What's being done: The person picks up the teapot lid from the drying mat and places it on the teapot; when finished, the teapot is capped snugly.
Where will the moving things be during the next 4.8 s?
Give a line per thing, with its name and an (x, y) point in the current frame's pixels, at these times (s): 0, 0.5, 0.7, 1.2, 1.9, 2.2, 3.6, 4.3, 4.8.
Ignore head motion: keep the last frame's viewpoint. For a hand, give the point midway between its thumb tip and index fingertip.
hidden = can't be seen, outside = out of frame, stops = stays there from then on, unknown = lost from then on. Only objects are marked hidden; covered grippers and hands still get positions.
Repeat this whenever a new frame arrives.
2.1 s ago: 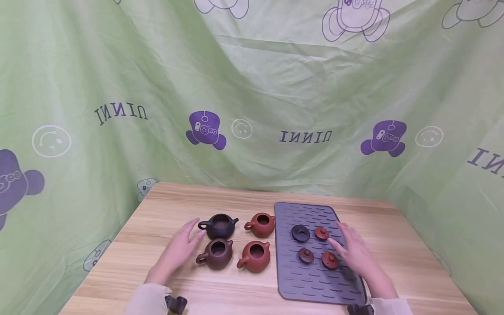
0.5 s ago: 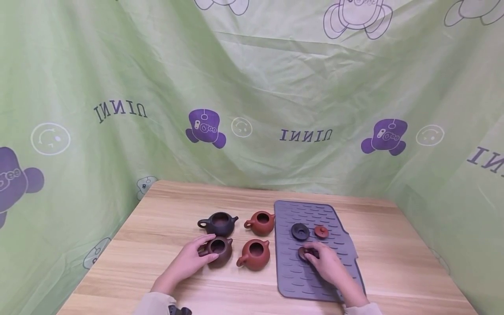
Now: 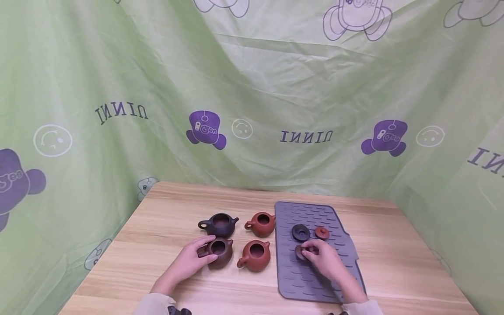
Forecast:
brown teapot lid: (302, 252) (291, 240) (284, 237) (265, 233) (236, 238) (226, 242) (217, 249) stops
left hand: (216, 249) (216, 248) (216, 248) (216, 248) (215, 249) (215, 248) (215, 249) (223, 240) (237, 243)
right hand: (304, 253) (292, 240) (285, 236) (264, 233) (235, 238) (225, 242) (217, 247) (255, 233) (295, 237)

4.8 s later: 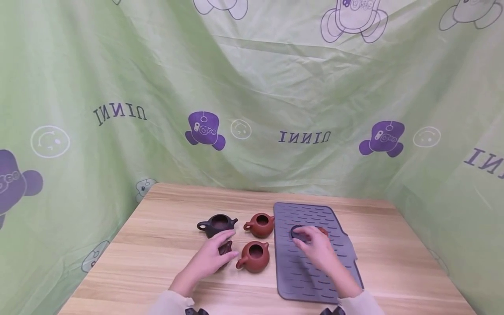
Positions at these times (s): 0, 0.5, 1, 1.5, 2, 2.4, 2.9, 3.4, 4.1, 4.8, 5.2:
red clay teapot lid: hidden (328, 260) (328, 260) (328, 259) (328, 259) (328, 260) (320, 253) (303, 246) (276, 245) (256, 251) (256, 251)
left hand: (236, 243) (249, 251) (252, 254) stops
right hand: (294, 238) (328, 247) (333, 258) (331, 259) (331, 260) (331, 260) (324, 253) (304, 247) (276, 245) (256, 251) (256, 250)

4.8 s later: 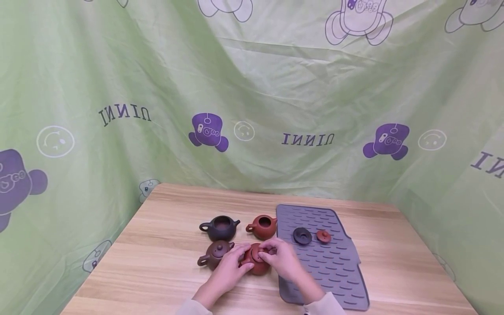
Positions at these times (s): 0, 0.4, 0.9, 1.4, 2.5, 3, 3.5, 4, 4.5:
left hand: (253, 256) (253, 257) (253, 257) (253, 257) (213, 218) (210, 221) (212, 224) stops
right hand: (259, 253) (258, 252) (258, 253) (260, 249) (302, 233) (303, 236) (303, 236) (303, 236) (298, 231)

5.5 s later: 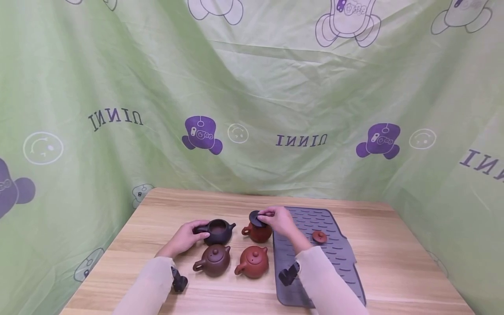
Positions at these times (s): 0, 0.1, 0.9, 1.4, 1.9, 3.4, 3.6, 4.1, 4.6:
black teapot lid: (258, 219) (254, 219) (226, 221) (219, 224) stops
left hand: (208, 229) (209, 229) (209, 230) (209, 230) (209, 229) (217, 218) (223, 216) (241, 217) (248, 224)
right hand: (258, 218) (254, 218) (225, 220) (217, 224) (216, 225) (243, 212) (257, 212) (283, 215) (311, 224)

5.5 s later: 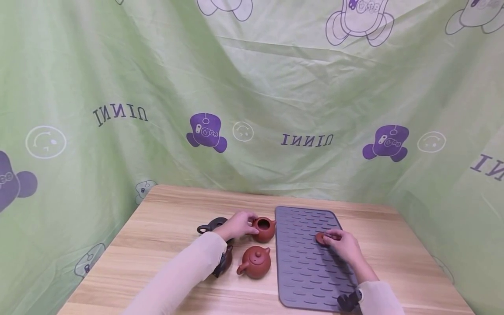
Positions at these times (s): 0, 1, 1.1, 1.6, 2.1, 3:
small red clay teapot lid: (322, 238) (321, 238) (320, 236) (308, 227) (285, 220) (264, 223)
right hand: (327, 238) (325, 237) (324, 235) (310, 226) (286, 219) (265, 221)

